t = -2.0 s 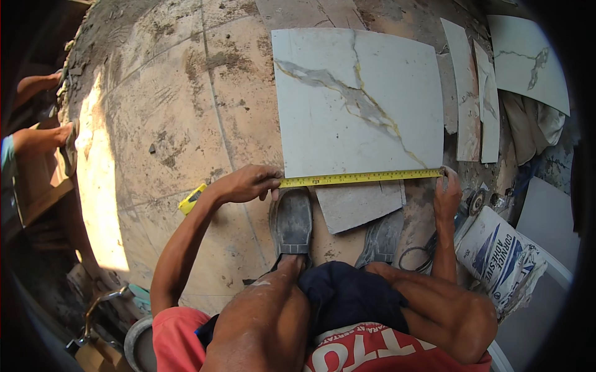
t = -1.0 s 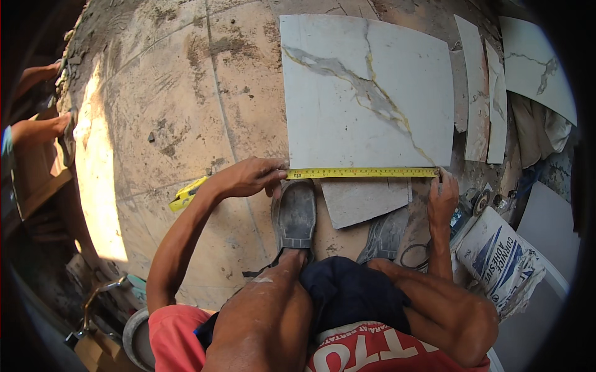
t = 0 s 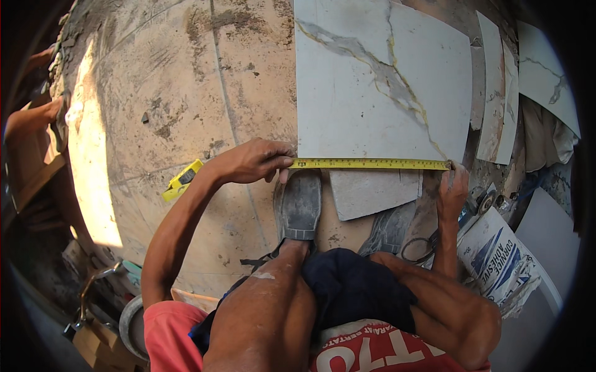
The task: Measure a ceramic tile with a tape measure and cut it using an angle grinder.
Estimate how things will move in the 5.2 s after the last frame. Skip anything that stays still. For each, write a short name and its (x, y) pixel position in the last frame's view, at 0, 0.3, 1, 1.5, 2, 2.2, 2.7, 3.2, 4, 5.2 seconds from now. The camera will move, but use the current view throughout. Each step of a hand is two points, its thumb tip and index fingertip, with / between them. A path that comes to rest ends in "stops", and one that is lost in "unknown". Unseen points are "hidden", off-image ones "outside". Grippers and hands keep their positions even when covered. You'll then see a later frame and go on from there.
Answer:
yellow tape measure: (361, 163) (360, 164) (358, 164) (358, 164) (359, 163) (359, 163) (363, 164) (382, 165) (370, 164) (367, 163)
left hand: (294, 161)/(290, 167) (291, 163)/(289, 169) (292, 162)/(279, 172) (291, 161)/(281, 169) (299, 159)/(286, 168) (297, 159)/(285, 169) (287, 161)/(274, 170) (286, 159)/(271, 168) (284, 161)/(269, 170) (275, 161)/(264, 169)

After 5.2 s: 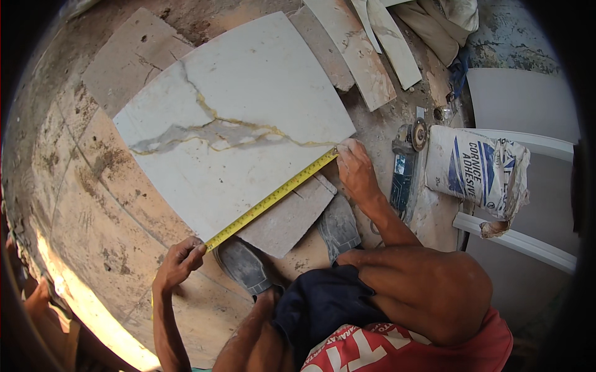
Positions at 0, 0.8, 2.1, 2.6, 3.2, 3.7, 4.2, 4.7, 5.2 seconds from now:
yellow tape measure: (270, 200) (274, 197) (273, 199) (265, 200) (179, 80) stops
left hand: (203, 246)/(201, 256) (205, 244)/(202, 255) (203, 245)/(202, 256) (189, 243)/(193, 250) (119, 129)/(124, 141) (121, 125)/(129, 132) (124, 121)/(132, 129) stops
right hand: (341, 157)/(340, 149) (346, 155)/(345, 148) (345, 158)/(343, 150) (363, 150)/(363, 142) (284, 30)/(288, 28) (282, 30)/(285, 28) (275, 32)/(281, 31) stops

